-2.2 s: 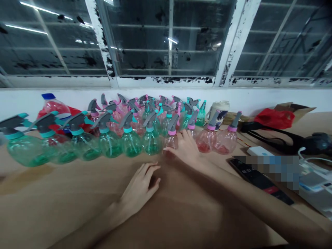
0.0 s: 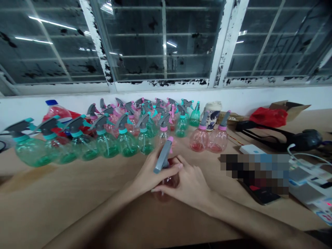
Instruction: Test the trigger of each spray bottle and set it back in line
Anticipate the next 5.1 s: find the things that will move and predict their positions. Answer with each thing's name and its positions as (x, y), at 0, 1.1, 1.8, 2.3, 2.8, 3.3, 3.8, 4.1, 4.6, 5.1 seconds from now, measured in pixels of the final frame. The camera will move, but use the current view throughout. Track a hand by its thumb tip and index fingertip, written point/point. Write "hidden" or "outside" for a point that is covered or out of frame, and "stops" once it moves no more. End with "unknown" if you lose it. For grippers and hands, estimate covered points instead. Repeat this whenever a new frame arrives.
pink spray bottle with grey trigger head: (165, 173) (159, 159) stops
left hand: (178, 165)/(176, 143) (163, 151)/(167, 150) (162, 152)/(170, 146) (161, 152)/(169, 148) (162, 152)/(170, 147) (162, 151)/(167, 150) (162, 151)/(169, 147) stops
right hand: (156, 189)/(167, 163) (178, 172)/(175, 160) stops

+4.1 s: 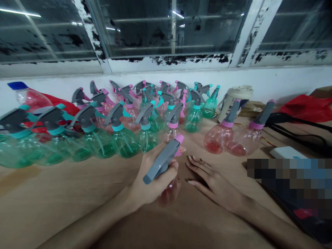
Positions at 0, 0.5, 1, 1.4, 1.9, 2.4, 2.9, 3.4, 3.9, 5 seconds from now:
pink spray bottle with grey trigger head: (168, 176) (167, 176) (167, 175) (167, 175) (167, 175) (167, 174) (167, 174) (167, 175) (167, 175) (204, 159)

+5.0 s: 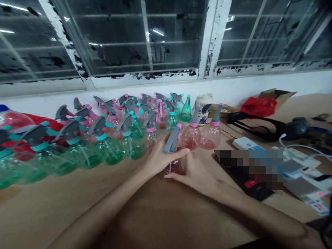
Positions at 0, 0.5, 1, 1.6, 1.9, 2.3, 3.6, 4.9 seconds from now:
pink spray bottle with grey trigger head: (173, 155) (173, 135) (171, 132) stops
pink spray bottle with grey trigger head: (192, 131) (192, 131) (192, 131) (192, 131) (193, 141) (172, 167) (141, 169) (141, 170)
left hand: (187, 151)/(182, 133) (163, 169)/(162, 156) (162, 173)/(163, 165) (169, 157)/(168, 152) (171, 162)/(171, 157) (174, 173)/(168, 147) (147, 159)/(151, 155) (146, 161)/(148, 160)
right hand: (169, 175)/(175, 152) (171, 145)/(179, 134) (173, 139)/(182, 130) (188, 134)/(197, 124) (187, 147)/(198, 135) (163, 182)/(178, 167) (170, 169)/(168, 160) (172, 173)/(169, 160)

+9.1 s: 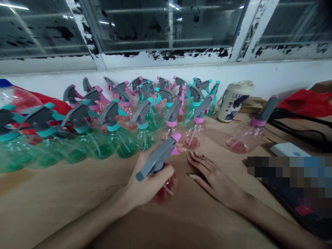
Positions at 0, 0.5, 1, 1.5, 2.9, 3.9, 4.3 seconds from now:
pink spray bottle with grey trigger head: (163, 174) (162, 174) (162, 174) (162, 176) (234, 173) (220, 125) (223, 125)
left hand: (167, 165)/(174, 161) (166, 163)/(170, 162) (168, 163)/(171, 162) (168, 167)/(172, 166) (260, 172)/(239, 133) (191, 186)/(193, 171) (195, 189)/(195, 174)
right hand: (193, 177)/(188, 160) (193, 177)/(189, 161) (194, 177)/(189, 160) (194, 177)/(188, 160) (220, 196)/(223, 166) (217, 134)/(227, 120) (222, 136)/(236, 118)

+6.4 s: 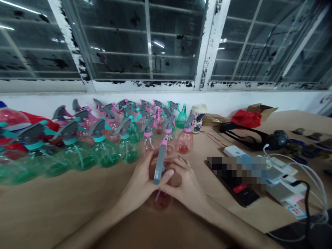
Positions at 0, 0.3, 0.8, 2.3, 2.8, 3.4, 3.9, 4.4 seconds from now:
pink spray bottle with grey trigger head: (161, 182) (160, 182) (163, 178) hidden hidden (149, 173) (149, 173) hidden
right hand: (157, 184)/(158, 170) (194, 184)/(202, 161) (228, 188)/(244, 175) (163, 180)/(161, 168) (165, 184)/(162, 168) stops

